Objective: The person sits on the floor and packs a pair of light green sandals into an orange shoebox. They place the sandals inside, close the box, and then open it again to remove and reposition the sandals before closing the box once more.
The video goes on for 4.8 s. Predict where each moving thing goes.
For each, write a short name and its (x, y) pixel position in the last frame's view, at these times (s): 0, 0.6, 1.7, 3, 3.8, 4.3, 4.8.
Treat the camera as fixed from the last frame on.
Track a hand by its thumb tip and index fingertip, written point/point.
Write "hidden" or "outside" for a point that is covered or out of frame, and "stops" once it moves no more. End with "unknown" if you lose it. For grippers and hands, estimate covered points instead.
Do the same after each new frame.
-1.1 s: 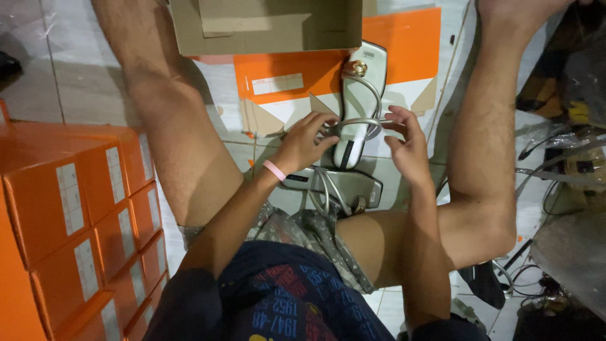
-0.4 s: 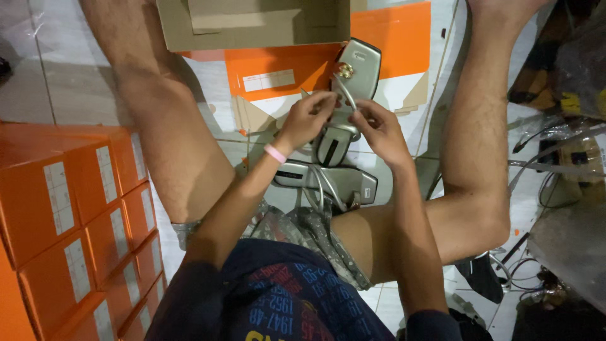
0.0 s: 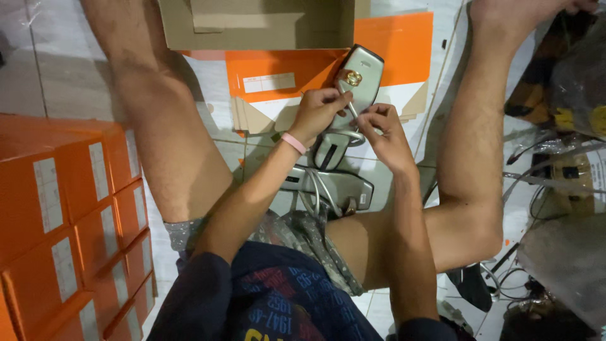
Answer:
left hand: (355, 91)/(353, 104) (357, 98)/(353, 108) (346, 74)/(347, 93) (360, 70)/(364, 81) (368, 89)/(361, 101) (336, 145)/(332, 117) (338, 133)/(333, 124)
right hand: (359, 122)/(356, 124) (354, 117)/(358, 110) (360, 137)/(361, 127) (357, 117)/(356, 121) (361, 144)/(354, 138) (363, 138)/(373, 110) (358, 149)/(381, 106)

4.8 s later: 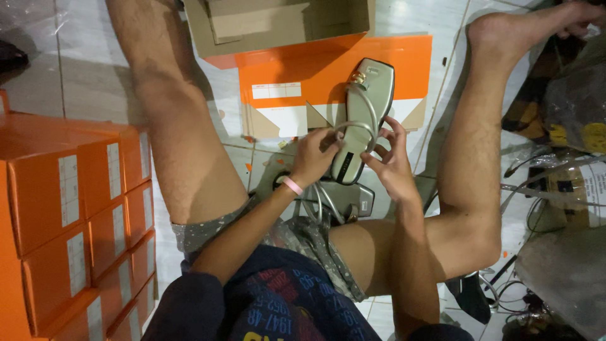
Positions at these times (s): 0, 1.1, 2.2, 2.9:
light green sandal with gold ornament: (362, 121) (351, 128) (387, 56) (312, 82)
open orange shoebox with brown interior: (278, 28) (278, 28) (337, 65) (323, 76)
left hand: (343, 143)/(339, 135) (351, 197)/(368, 163) (301, 117)/(307, 103) (314, 185)/(325, 169)
right hand: (363, 159)/(385, 118) (373, 156)/(381, 121) (431, 90)/(445, 62) (391, 115)/(399, 97)

